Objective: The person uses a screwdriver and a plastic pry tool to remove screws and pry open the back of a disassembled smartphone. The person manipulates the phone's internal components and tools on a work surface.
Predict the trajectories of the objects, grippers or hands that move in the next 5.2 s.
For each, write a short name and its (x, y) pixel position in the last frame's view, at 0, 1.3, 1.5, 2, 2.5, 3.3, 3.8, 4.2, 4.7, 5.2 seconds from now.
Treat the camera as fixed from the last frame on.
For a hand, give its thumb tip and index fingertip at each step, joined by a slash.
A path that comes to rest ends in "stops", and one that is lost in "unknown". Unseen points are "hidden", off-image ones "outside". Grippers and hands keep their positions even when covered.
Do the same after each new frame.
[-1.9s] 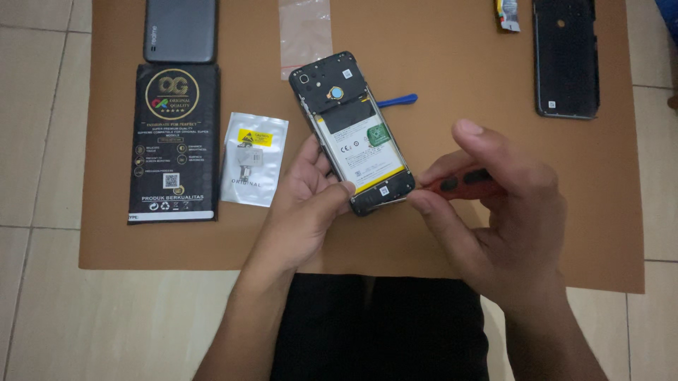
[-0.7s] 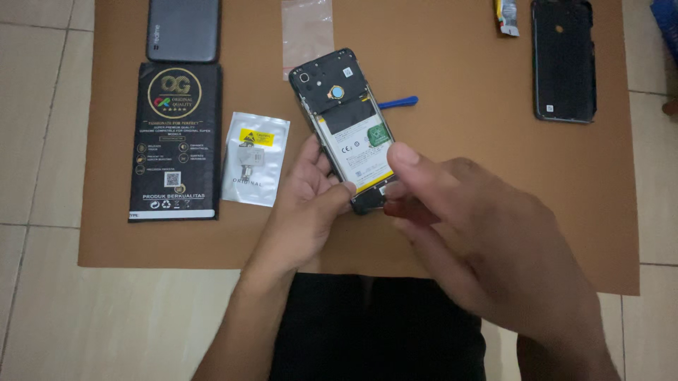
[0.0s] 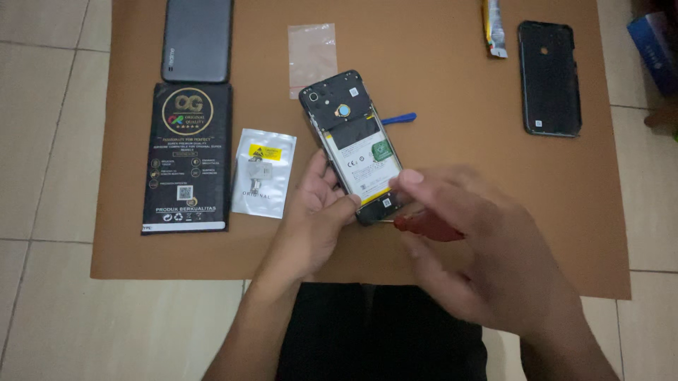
opened smartphone with exposed battery: (356, 147) (374, 146) (379, 139) (389, 121) stops
red-handled screwdriver: (426, 224) (453, 52) (455, 52) (461, 23) (452, 22) (435, 29) (435, 27) (449, 18) (452, 21) (443, 21)
left hand: (358, 199)/(349, 141) (361, 133)/(376, 125) (367, 126)/(379, 110) (376, 105)/(391, 94) (376, 103)/(389, 95) (373, 100)/(387, 88) (376, 104)/(389, 95) stops
right hand: (410, 243)/(409, 170) (453, 47)/outside (453, 43)/outside (445, 34)/outside (432, 39)/outside (434, 58)/outside (432, 53)/outside (423, 37)/outside (433, 36)/outside (424, 41)/outside

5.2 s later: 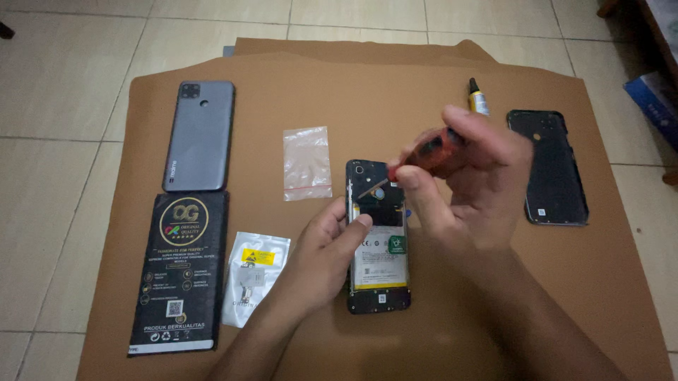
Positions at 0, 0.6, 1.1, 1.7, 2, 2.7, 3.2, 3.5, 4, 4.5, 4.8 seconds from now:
red-handled screwdriver: (417, 161) (413, 169) (409, 168) (406, 168) (440, 147) (429, 146) (418, 151) stops
right hand: (402, 174)/(455, 122) (392, 179)/(445, 122) (400, 179)/(442, 127) (406, 184)/(440, 124) (429, 157)/(496, 90) (420, 155)/(478, 88) (421, 164)/(462, 102) (402, 165)/(457, 118) (418, 167)/(455, 104) (431, 163)/(456, 101) (425, 162)/(455, 104)

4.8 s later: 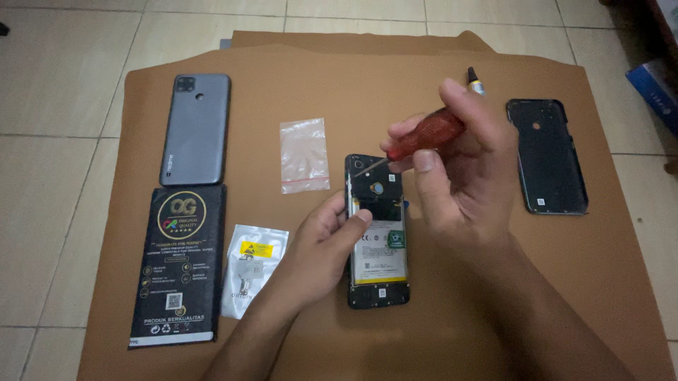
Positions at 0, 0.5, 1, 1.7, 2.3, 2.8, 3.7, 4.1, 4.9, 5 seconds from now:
red-handled screwdriver: (414, 141) (417, 143) (421, 143) (414, 141) (416, 141) (420, 144) (422, 139) (453, 116) (444, 119) (443, 119)
right hand: (423, 152)/(452, 91) (411, 158)/(457, 102) (420, 154)/(460, 94) (417, 153)/(458, 86) (422, 154)/(464, 97) (418, 153)/(465, 92) (403, 154)/(460, 83) (442, 129)/(521, 71) (434, 130)/(506, 76) (431, 132)/(505, 79)

